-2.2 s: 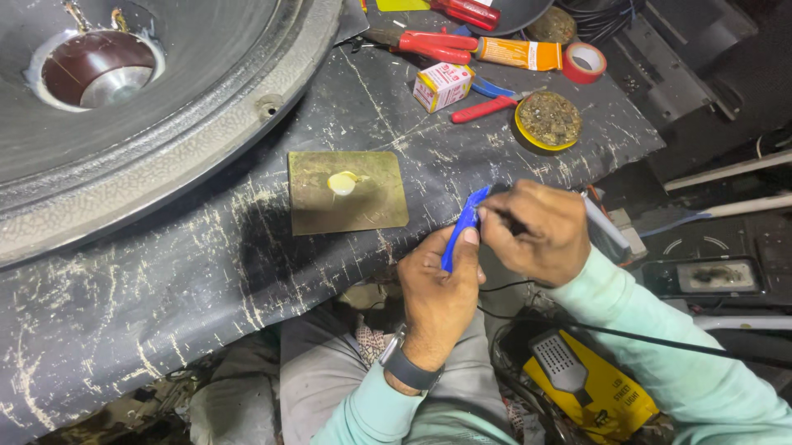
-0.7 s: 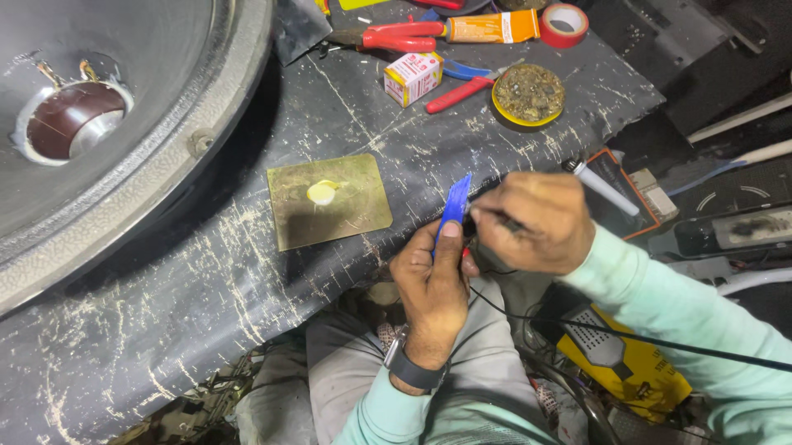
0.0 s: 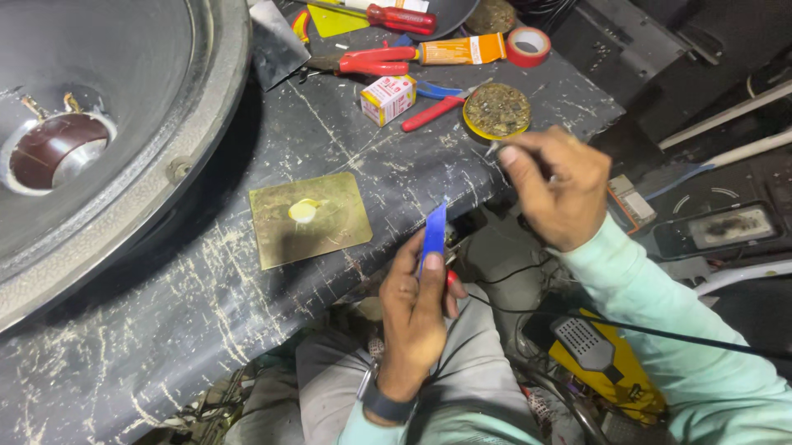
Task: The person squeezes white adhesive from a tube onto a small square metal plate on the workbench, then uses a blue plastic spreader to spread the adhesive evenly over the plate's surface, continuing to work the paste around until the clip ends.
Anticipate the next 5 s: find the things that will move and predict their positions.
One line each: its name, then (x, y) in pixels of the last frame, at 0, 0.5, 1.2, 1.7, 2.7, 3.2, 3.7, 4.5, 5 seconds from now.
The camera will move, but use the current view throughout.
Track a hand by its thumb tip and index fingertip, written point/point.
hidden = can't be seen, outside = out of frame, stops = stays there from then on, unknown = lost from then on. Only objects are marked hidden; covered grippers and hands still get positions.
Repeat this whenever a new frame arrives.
blue plastic spreader: (433, 245) (444, 297) (488, 296) (508, 133) (410, 178) (397, 150) (359, 158) (365, 169) (364, 188)
square metal plate: (309, 219) (309, 219) (309, 219) (309, 219) (326, 244) (325, 238) stops
left hand: (434, 256)/(440, 231) (441, 291)/(435, 244) (446, 298)/(450, 293) (261, 291)/(218, 323) (400, 279)/(292, 270) (344, 296)/(301, 270) (339, 302)/(299, 276) stops
right hand: (510, 157)/(511, 146) (534, 93)/(538, 85) (511, 312)/(488, 298) (507, 145)/(509, 120) (413, 185)/(414, 170) (386, 168)/(397, 125) (352, 184)/(354, 148) (358, 198)/(357, 165) (350, 214)/(349, 193)

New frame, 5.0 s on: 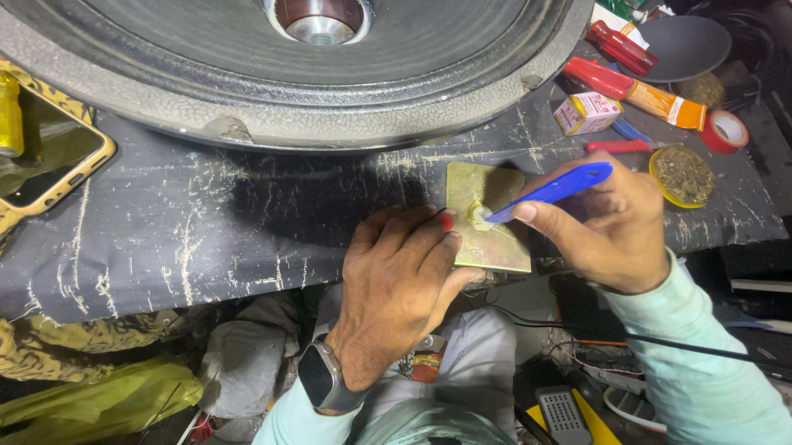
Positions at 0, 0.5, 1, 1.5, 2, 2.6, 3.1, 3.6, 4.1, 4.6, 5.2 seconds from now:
blue plastic spreader: (551, 192) (543, 184) (553, 169) (557, 173) (555, 174) (548, 179) (562, 187) (566, 188) (567, 186) (560, 177) (555, 175)
right hand: (520, 207)/(533, 188) (519, 203)/(539, 188) (527, 193)/(546, 175) (531, 192)/(559, 162) (537, 190)/(586, 141) (532, 192)/(581, 145) (536, 200)/(594, 163) (543, 203)/(604, 160) (544, 203)/(607, 160) (537, 193)/(592, 152) (536, 185)/(591, 138)

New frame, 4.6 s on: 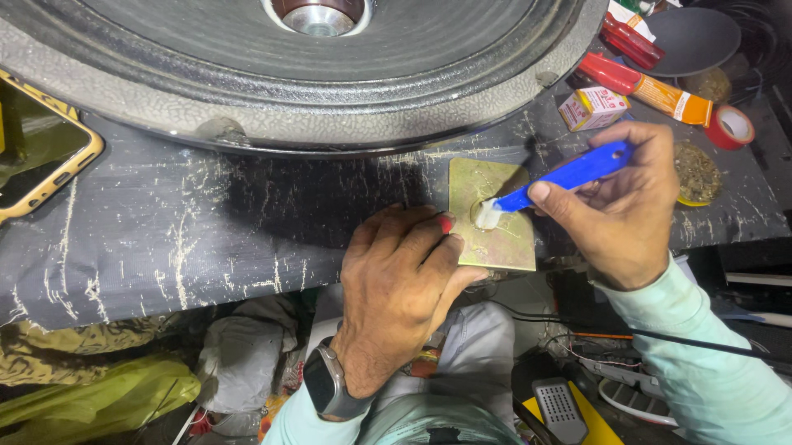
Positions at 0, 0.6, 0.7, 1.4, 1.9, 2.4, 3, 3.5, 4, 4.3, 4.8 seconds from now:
blue plastic spreader: (564, 176) (560, 174) (549, 176) (555, 170) (545, 176) (556, 178) (569, 191) (570, 202) (569, 208) (573, 204) (566, 199)
right hand: (540, 191)/(597, 150) (540, 184)/(597, 135) (530, 185)/(584, 140) (535, 180)/(585, 134) (531, 192)/(574, 143) (540, 192)/(594, 145) (547, 206)/(611, 170) (550, 217)/(619, 182) (547, 219)/(618, 188) (552, 216)/(621, 179) (546, 209)/(614, 166)

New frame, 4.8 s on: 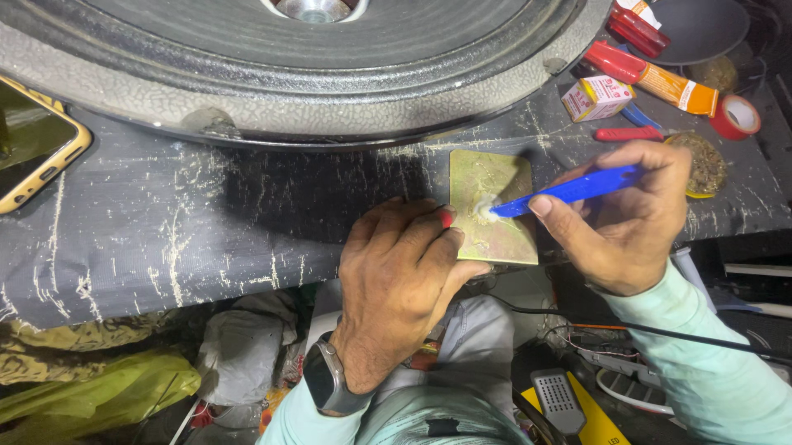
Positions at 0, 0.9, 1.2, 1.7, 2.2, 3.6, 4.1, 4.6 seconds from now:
blue plastic spreader: (568, 192) (576, 194) (581, 193) (580, 185) (569, 181) (566, 189) (566, 178) (556, 178)
right hand: (547, 202)/(617, 158) (553, 211)/(625, 174) (558, 207)/(628, 167) (555, 197)/(626, 162) (550, 191)/(616, 154) (547, 202)/(614, 154) (542, 187)/(604, 148) (541, 191)/(603, 150)

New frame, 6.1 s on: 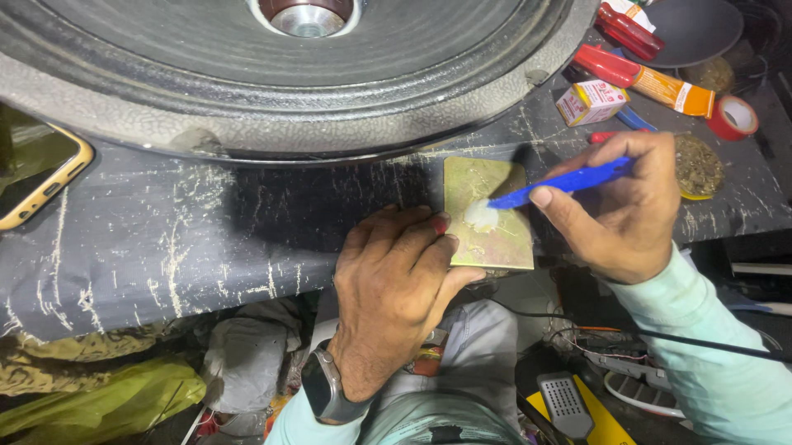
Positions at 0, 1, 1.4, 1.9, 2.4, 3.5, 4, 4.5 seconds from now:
blue plastic spreader: (561, 184) (561, 182) (556, 183) (569, 179) (561, 185) (543, 186) (578, 186) (586, 190)
right hand: (538, 202)/(594, 169) (542, 194)/(600, 161) (540, 195)/(596, 161) (546, 192)/(606, 162) (542, 191)/(600, 156) (530, 196)/(579, 157) (557, 196)/(627, 165) (565, 196)/(644, 170)

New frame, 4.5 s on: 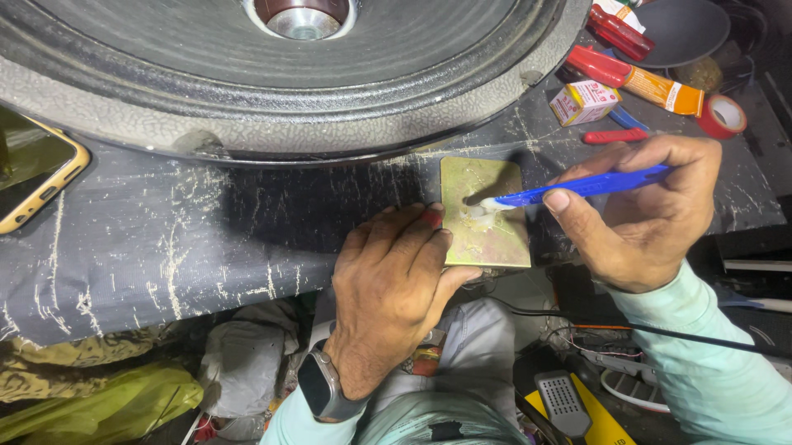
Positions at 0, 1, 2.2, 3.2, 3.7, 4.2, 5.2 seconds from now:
blue plastic spreader: (580, 188) (563, 189) (559, 218) (556, 206) (550, 207) (544, 193) (508, 219)
right hand: (559, 194)/(637, 168) (543, 201)/(604, 173) (541, 219)/(614, 203) (536, 209)/(603, 188) (525, 210)/(588, 173) (532, 203)/(589, 174) (538, 253)/(514, 224)

